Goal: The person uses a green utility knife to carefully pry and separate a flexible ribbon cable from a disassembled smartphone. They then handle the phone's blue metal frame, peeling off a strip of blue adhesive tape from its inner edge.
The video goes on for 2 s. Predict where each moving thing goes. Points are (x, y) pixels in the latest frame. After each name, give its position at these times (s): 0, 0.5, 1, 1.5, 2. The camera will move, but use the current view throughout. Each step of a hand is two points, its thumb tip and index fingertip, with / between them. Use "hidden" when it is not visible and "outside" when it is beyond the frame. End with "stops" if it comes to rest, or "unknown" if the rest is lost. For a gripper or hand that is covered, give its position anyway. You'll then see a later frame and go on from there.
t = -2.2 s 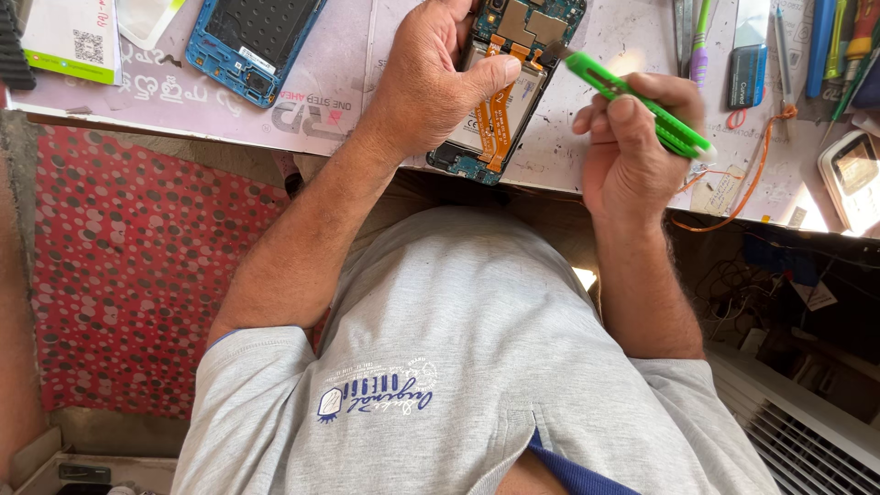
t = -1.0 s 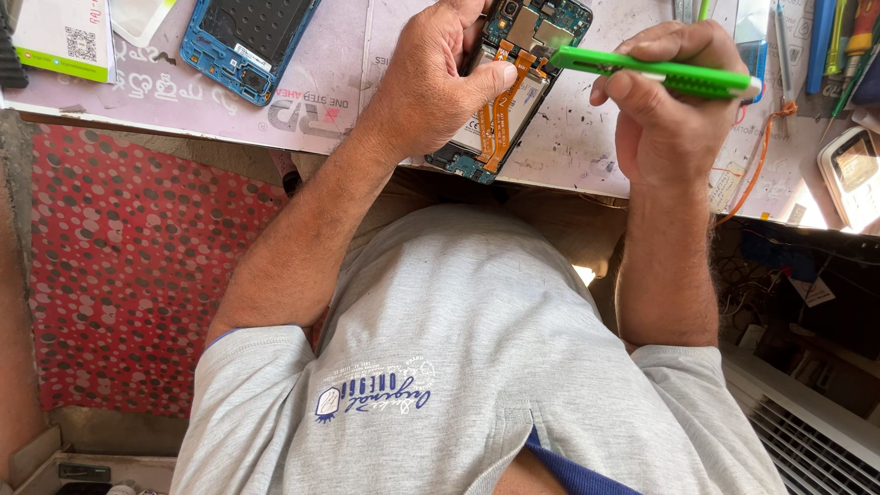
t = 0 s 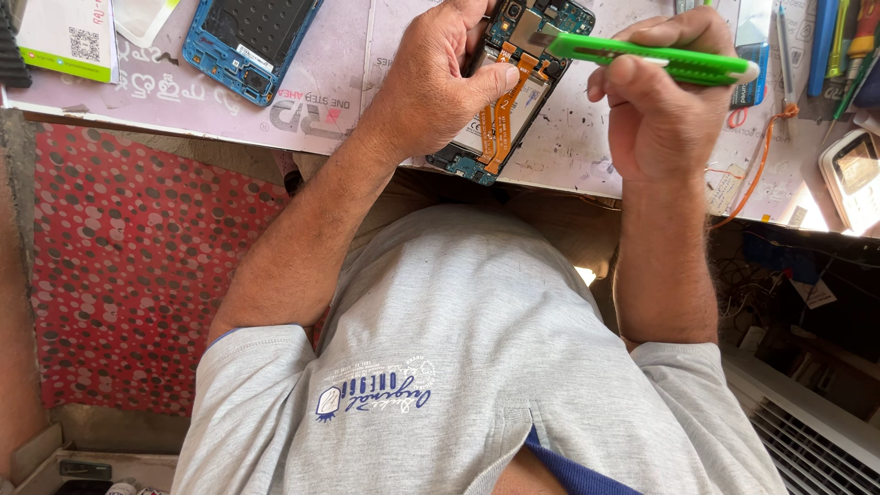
green utility knife: (649, 58) (632, 70) (627, 47) (656, 48) (685, 49)
orange ribbon cable marked 1: (487, 117) (486, 114) (488, 98) stops
left hand: (514, 71)/(529, 16) (508, 64)/(527, 12) (498, 38)/(523, 7) unknown
right hand: (627, 61)/(655, 46) (602, 79)/(631, 58) (614, 46)/(632, 45) (651, 45)/(628, 66) (630, 40)/(630, 54)

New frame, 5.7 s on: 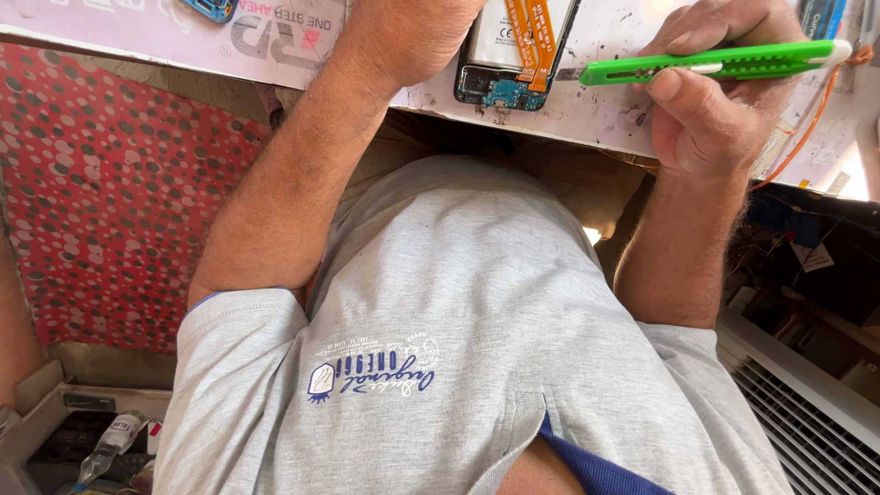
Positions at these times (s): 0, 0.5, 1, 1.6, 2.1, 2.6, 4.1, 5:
green utility knife: (708, 65) (699, 68) (693, 67) (688, 56) (699, 52) (676, 23) outside (625, 131)
orange ribbon cable marked 2: hidden (531, 16) (529, 13) (531, 8) (542, 1) outside outside outside
orange ribbon cable marked 1: hidden (507, 11) (505, 4) outside outside outside outside hidden
right hand: (662, 71)/(694, 46) (656, 77)/(685, 50) (652, 77)/(681, 50) (651, 69)/(679, 34) (665, 64)/(692, 30) (653, 43)/(674, 7) outside (602, 110)/(624, 97)

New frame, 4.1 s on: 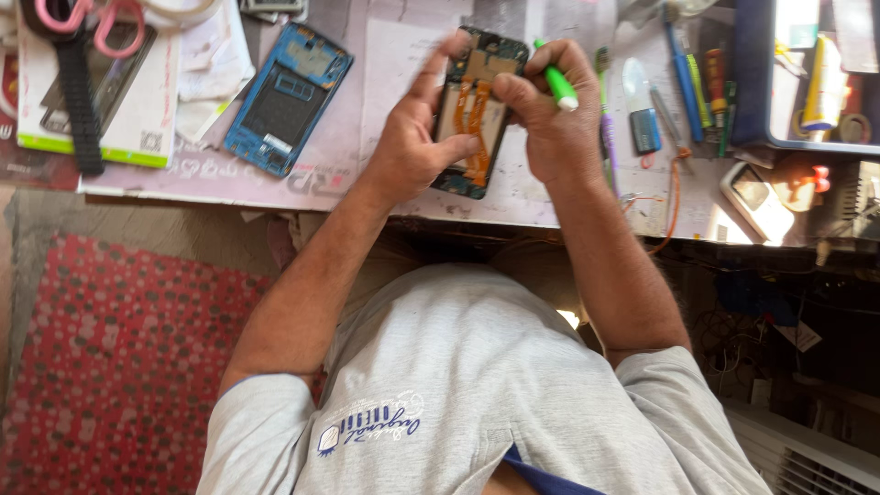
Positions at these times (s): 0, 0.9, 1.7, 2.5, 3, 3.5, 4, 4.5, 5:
green utility knife: (555, 78) (543, 206) (516, 209) (513, 205) (520, 204) (519, 204) (529, 196) (525, 204) (543, 204)
disassembled smartphone: (477, 113) (453, 129) (445, 120) (444, 118) (443, 116) (448, 114) stops
orange ribbon cable marked 2: (474, 127) (472, 125) (463, 115) (462, 114) (460, 112) (468, 109) stops
left hand: (483, 139)/(466, 40) (464, 124)/(456, 122) (470, 129)/(453, 114) (468, 123)/(452, 116) (467, 126)/(452, 111) (465, 131)/(451, 114) (466, 133)/(450, 109) stops
right hand: (503, 75)/(529, 66) (526, 196)/(536, 185) (494, 202)/(510, 184) (491, 202)/(508, 184) (500, 204)/(516, 185) (500, 204)/(516, 185) (517, 194)/(524, 177) (507, 199)/(519, 183) (521, 191)/(533, 183)

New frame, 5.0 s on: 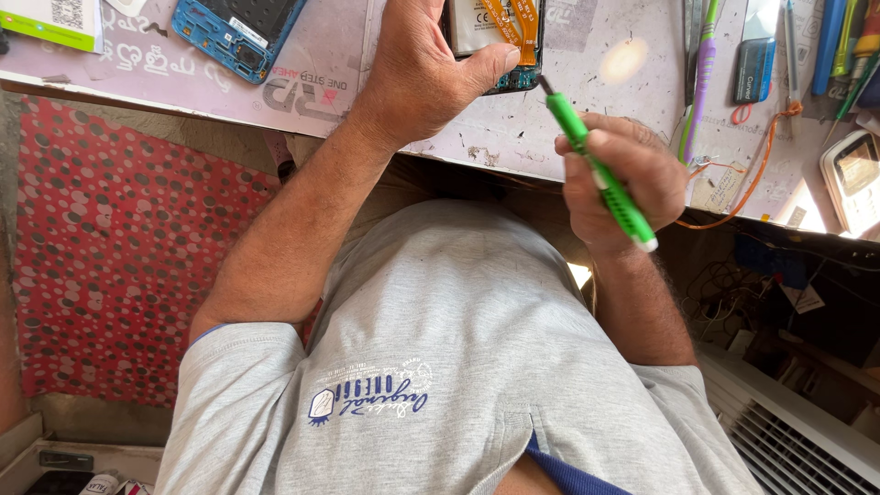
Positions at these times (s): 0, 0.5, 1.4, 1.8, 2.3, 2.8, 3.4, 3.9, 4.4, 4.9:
green utility knife: (598, 166) (564, 166) (544, 163) (541, 162) (573, 157) (552, 159) (570, 151) (742, 61) (628, 29) (670, 28)
orange ribbon cable marked 2: (524, 14) (525, 14) (519, 12) (518, 13) (518, 13) (514, 15) (516, 12) (527, 14) (538, 12) outside
orange ribbon cable marked 1: (500, 15) (500, 16) (494, 14) (492, 14) (493, 14) (489, 16) (489, 16) (498, 17) (495, 19) outside
left hand: (516, 50)/(499, 10) (517, 56)/(503, 12) (511, 51)/(497, 5) (509, 50)/(498, 4) (510, 49)/(492, 3) (509, 50)/(492, 11) (508, 51)/(493, 12) (513, 60)/(502, 4) (516, 67)/(498, 7) (516, 60)/outside
right hand: (572, 143)/(592, 137) (531, 154)/(545, 152) (520, 148)/(526, 151) (516, 147)/(521, 152) (541, 142)/(556, 141) (525, 143)/(530, 144) (536, 141)/(550, 138) (690, 56)/(689, 55) (542, 58)/(568, 31) (571, 59)/(601, 28)

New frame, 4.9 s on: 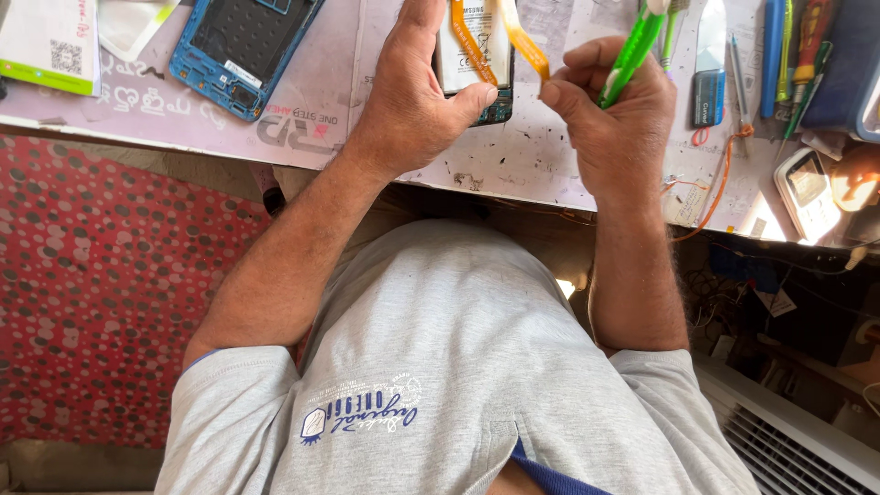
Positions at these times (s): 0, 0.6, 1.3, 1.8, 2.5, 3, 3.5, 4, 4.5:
green utility knife: (631, 58) (675, 108) (727, 99) (700, 68) (563, 176) (561, 173) (556, 176) (552, 183) (543, 180)
disassembled smartphone: (474, 37) (480, 47) (469, 47) (474, 56) (478, 60) (480, 59) (478, 18) (482, 38) (477, 45)
orange ribbon cable marked 2: (518, 34) (608, 72) (586, 90) stops
orange ribbon cable marked 1: (463, 34) (477, 45) (466, 44) (472, 52) (480, 57) (482, 56) (463, 19) (469, 40) (474, 38)
left hand: (494, 88)/outside (495, 85)/(483, 29) (477, 67)/(465, 31) (461, 79)/(470, 39) (485, 85)/(477, 49) (490, 84)/(479, 49) (488, 83)/outside (486, 91)/(473, 12) (489, 85)/(472, 23)
right hand: (545, 87)/(570, 59) (612, 120)/(625, 113) (671, 107)/(657, 141) (661, 87)/(666, 122) (514, 149)/(538, 147) (509, 145)/(534, 146) (515, 149)/(533, 149) (513, 152)/(530, 155) (505, 147)/(517, 153)

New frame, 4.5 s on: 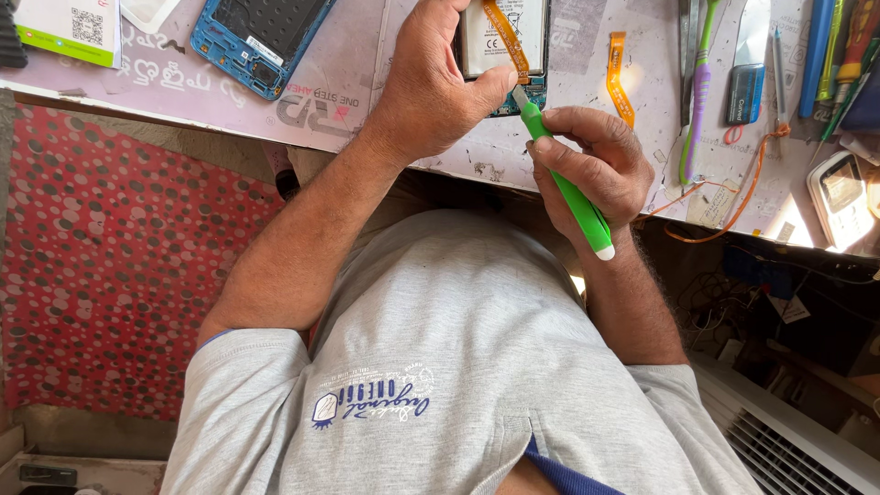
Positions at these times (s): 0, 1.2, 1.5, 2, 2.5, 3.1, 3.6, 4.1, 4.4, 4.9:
green utility knife: (564, 175) (546, 181) (636, 190) (616, 59) (676, 70) (627, 61) (654, 29) (701, 146) (688, 134) (696, 113)
disassembled smartphone: (503, 32) (504, 36) (506, 34) (517, 12) (509, 8) (519, 20) (534, 14) (496, 39) (505, 37) (508, 33)
orange ribbon cable marked 1: (500, 25) (497, 34) (501, 34) (508, 20) (539, 17) (534, 14) (516, 25) (603, 111) (606, 100) (609, 97)
left hand: (513, 74)/(500, 8) (509, 74)/(499, 22) (514, 76)/(506, 6) (511, 79)/outside (510, 69)/outside (516, 79)/outside (507, 73)/outside (491, 44)/(478, 28) (496, 51)/(491, 6) (496, 54)/outside
right hand: (526, 139)/(538, 145) (517, 143)/(522, 156) (595, 135)/(606, 139) (529, 87)/(566, 70) (577, 85)/(604, 68) (550, 86)/(570, 72) (551, 89)/(566, 69) (622, 157)/(639, 147) (619, 145)/(637, 140) (625, 119)/(663, 114)

